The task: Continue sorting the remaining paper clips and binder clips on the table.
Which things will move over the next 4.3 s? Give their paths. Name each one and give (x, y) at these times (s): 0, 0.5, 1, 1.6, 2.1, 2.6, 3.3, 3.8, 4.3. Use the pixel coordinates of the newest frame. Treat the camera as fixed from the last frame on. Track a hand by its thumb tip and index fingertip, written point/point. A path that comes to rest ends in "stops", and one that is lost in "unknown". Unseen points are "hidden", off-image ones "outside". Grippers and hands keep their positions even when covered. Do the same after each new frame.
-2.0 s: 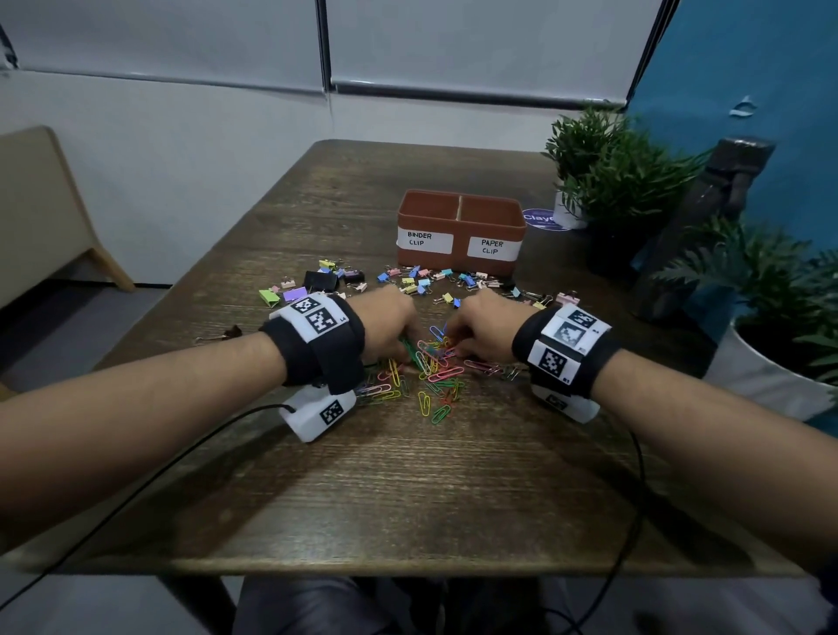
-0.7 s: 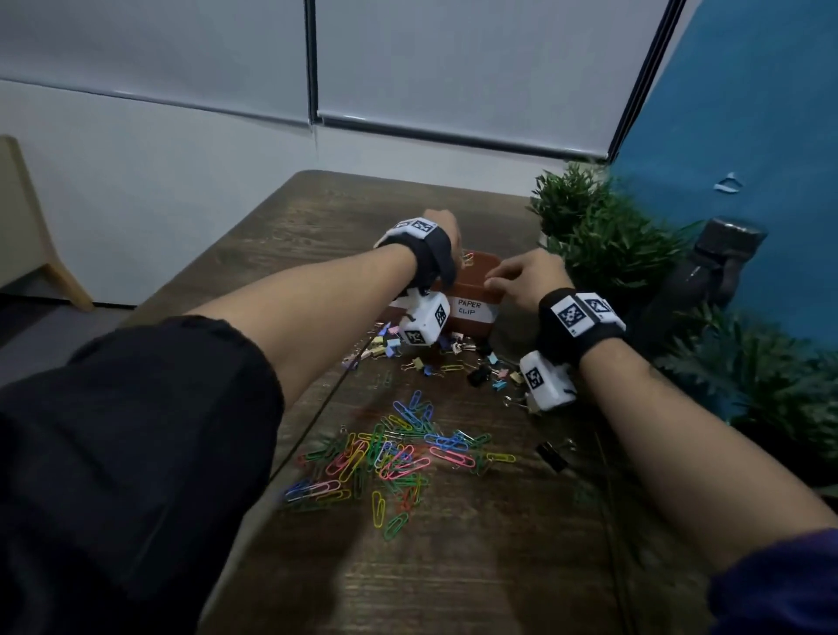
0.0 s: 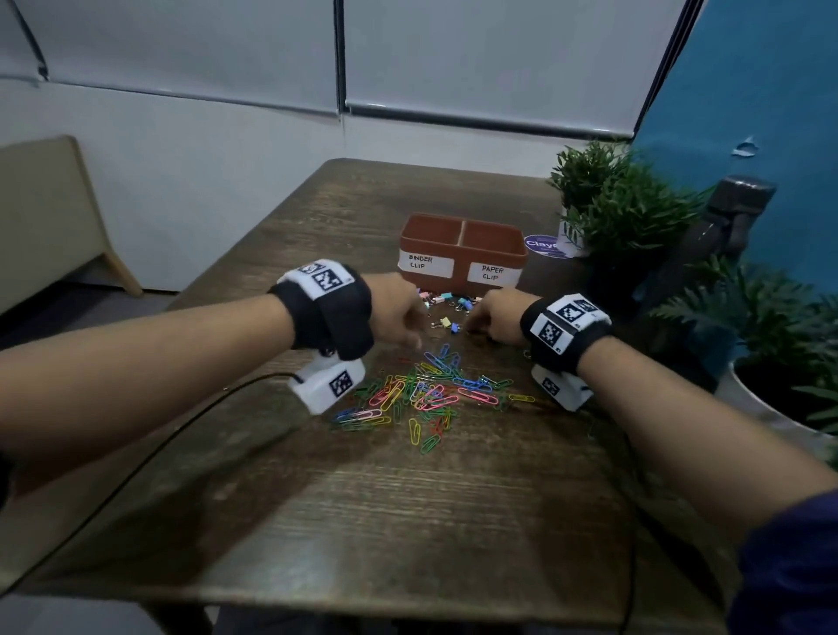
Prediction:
pile of coloured paper clips: (426, 393) (426, 393) (408, 396) (418, 396) (411, 397) (421, 400) (432, 405) stops
small bunch of pink paper clips: hidden hidden hidden hidden hidden (427, 378) (494, 215) hidden hidden
small bunch of mixed paper clips: hidden hidden hidden hidden hidden (390, 389) (397, 316) (477, 215) hidden
left hand: (422, 341)/(420, 331) (397, 335)/(412, 338) (378, 341)/(416, 353) (387, 427)/(404, 364) (375, 422)/(385, 366) (376, 405)/(380, 388) (407, 312)/(406, 309) (475, 224)/(468, 225) (495, 224)/(489, 225)
right hand: (494, 324)/(464, 326) (490, 360)/(447, 349) (466, 375)/(426, 364) (448, 420)/(442, 364) (439, 411)/(426, 368) (443, 372)/(448, 382) (502, 233)/(501, 228) (497, 244)/(496, 232) (509, 275)/(504, 258)

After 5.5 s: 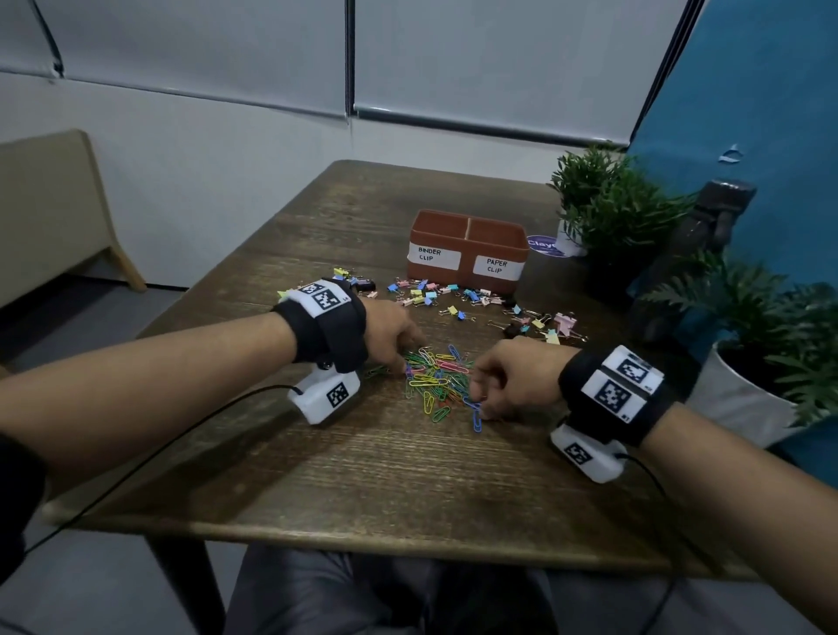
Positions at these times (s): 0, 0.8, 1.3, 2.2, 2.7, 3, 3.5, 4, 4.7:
pile of coloured paper clips: (439, 378) (444, 372) (457, 364) (457, 364) (457, 364) (457, 364) (457, 364) (425, 374) (428, 372)
left hand: (410, 366)/(428, 339) (436, 384)/(434, 357) (422, 340)/(415, 341) (496, 221)/(492, 218) (495, 270)/(485, 269) (467, 438)/(434, 409) (402, 369)/(390, 347) (377, 394)/(389, 358) (420, 376)/(420, 332)
right hand: (484, 415)/(477, 400) (455, 386)/(446, 357) (460, 356)/(473, 357) (497, 238)/(503, 232) (514, 330)/(514, 321) (529, 388)/(532, 380) (486, 405)/(492, 392) (469, 382)/(466, 356) (436, 376)/(432, 364)

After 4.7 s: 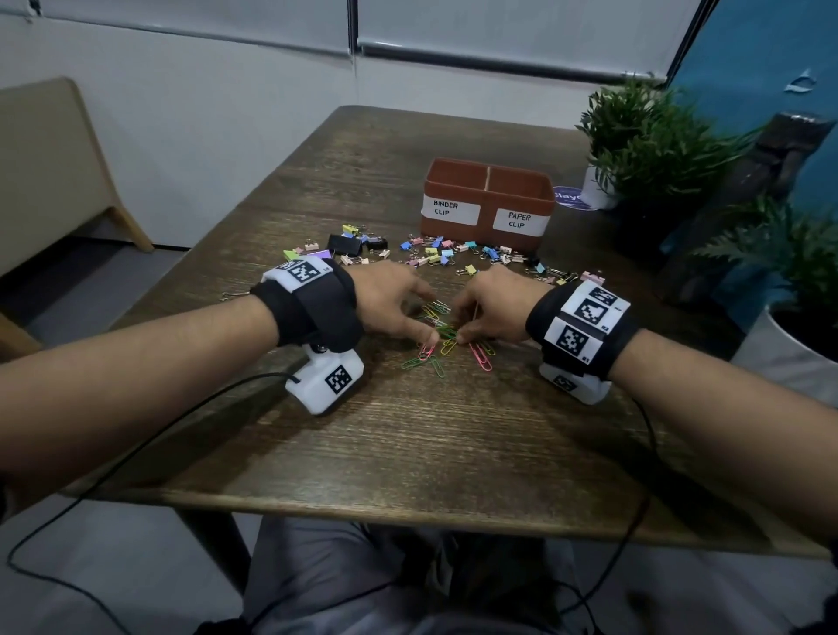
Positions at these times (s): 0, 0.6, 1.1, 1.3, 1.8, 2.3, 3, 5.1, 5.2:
pile of coloured paper clips: (445, 336) (453, 337) (463, 340) (463, 340) (463, 340) (463, 340) hidden hidden hidden
handful of coloured paper clips: hidden hidden hidden hidden hidden hidden (496, 342) (559, 311) (559, 310)
small bunch of green paper clips: hidden (460, 325) (480, 256) (506, 187) hidden hidden hidden hidden hidden
pink and white paper clips: hidden (446, 322) (452, 312) (450, 309) (494, 152) hidden hidden hidden hidden
left hand: (438, 341)/(436, 293) (438, 322)/(434, 317) (439, 314)/(439, 309) (437, 307)/(435, 303) (488, 161)/(482, 163) (525, 189)/(515, 187) (491, 346)/(494, 340) (547, 283)/(547, 281) (568, 280)/(566, 278)
right hand: (454, 340)/(449, 327) (469, 326)/(469, 323) (498, 259)/(493, 256) (516, 195)/(514, 189) (539, 192)/(529, 182) (522, 264)/(523, 264) (583, 256)/(533, 280) (594, 268)/(537, 284) (597, 272)/(541, 279)

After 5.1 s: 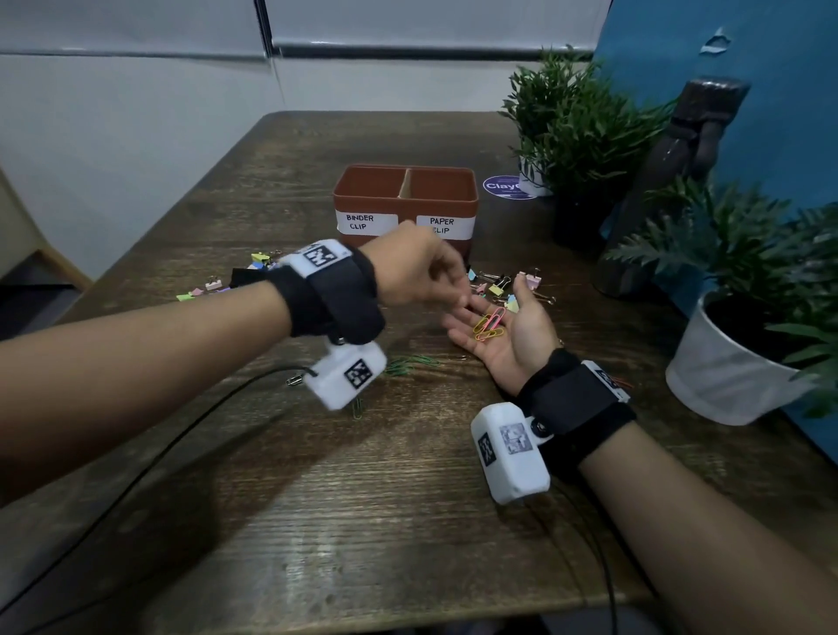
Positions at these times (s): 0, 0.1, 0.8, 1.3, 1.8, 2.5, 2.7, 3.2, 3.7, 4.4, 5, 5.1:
handful of coloured paper clips: (488, 326) (489, 325) (500, 352) (638, 409) hidden hidden hidden (496, 313) (476, 315) (491, 307) (491, 306) (485, 310)
left hand: (465, 301)/(465, 299) (488, 295)/(487, 293) unknown
right hand: (519, 275)/(463, 299) (524, 278)/(465, 293) (495, 326)/(487, 327) (632, 378)/(624, 384) (622, 341)/(607, 359) (523, 263)/(530, 299) (487, 253)/(488, 287) (485, 258)/(489, 298) (482, 265)/(460, 303) (484, 267)/(482, 295) (485, 266)/(483, 296) (483, 267)/(473, 299)

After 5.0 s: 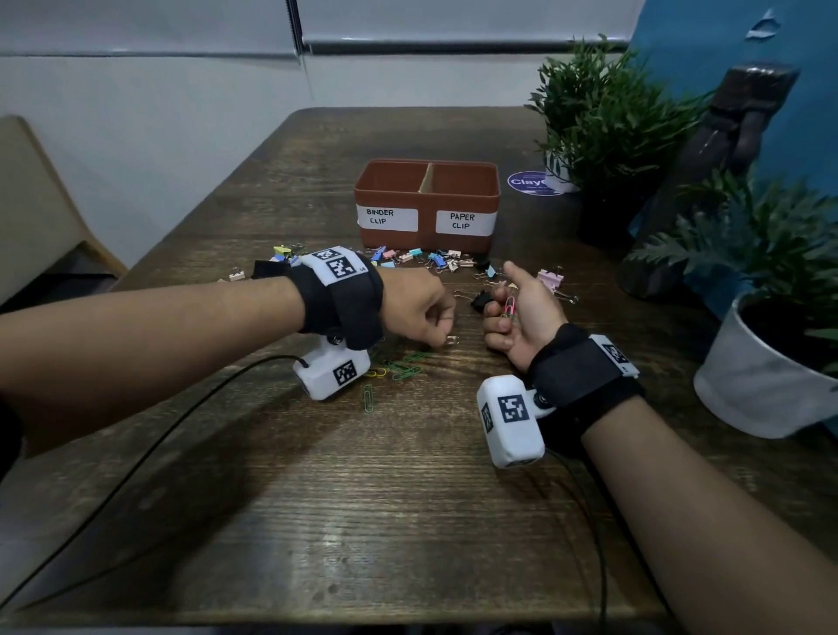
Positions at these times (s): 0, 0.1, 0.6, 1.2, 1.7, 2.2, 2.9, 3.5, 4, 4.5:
handful of coloured paper clips: (509, 304) (503, 308) (492, 312) (479, 320) (473, 325) (475, 334) (503, 317) (496, 317) stops
green paper clips: (411, 364) (411, 364) (411, 364) (415, 367) (424, 341) (472, 336) hidden hidden hidden hidden
left hand: (440, 336)/(441, 335) (457, 300)/(458, 301) (432, 315)/(424, 307) (408, 364)/(406, 361) (412, 339)/(409, 340) (482, 315)/(482, 304) (442, 375)/(456, 351) (418, 381)/(446, 356) (444, 382)/(425, 371) (428, 369)/(427, 362)
right hand: (504, 263)/(501, 293) (502, 263)/(490, 296) (496, 269)/(475, 300) (474, 267)/(464, 306) (465, 273)/(453, 310) (490, 271)/(455, 298) (496, 268)/(497, 299) (484, 271)/(485, 301) stops

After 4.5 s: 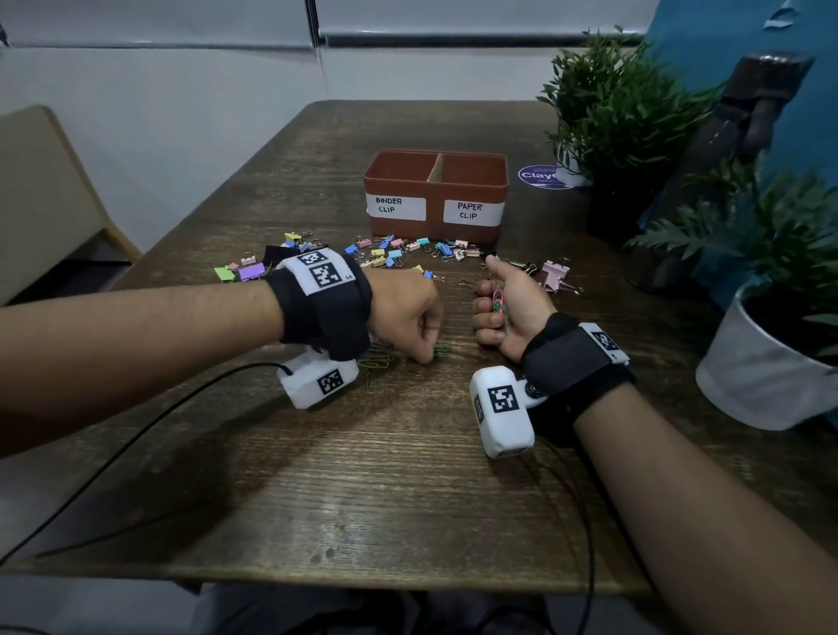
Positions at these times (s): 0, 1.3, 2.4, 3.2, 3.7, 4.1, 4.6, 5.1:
handful of coloured paper clips: (498, 301) (497, 305) (454, 320) (446, 324) (455, 325) (457, 324) (457, 320) (443, 326)
yellow paper clip: (376, 363) (376, 363) (376, 363) (388, 352) (396, 318) (455, 312) hidden hidden
left hand: (431, 353)/(430, 346) (431, 324)/(426, 320) (358, 383)/(370, 321) (388, 349)/(398, 344) (387, 318)/(383, 321) (458, 302)/(466, 303) (341, 353)/(352, 332) (352, 353)/(350, 348)
right hand: (487, 258)/(487, 288) (507, 249)/(484, 287) (464, 252)/(438, 298) (452, 256)/(431, 302) (461, 257)/(437, 300) (481, 257)/(434, 299) (460, 266)/(437, 300) (443, 265)/(422, 307)

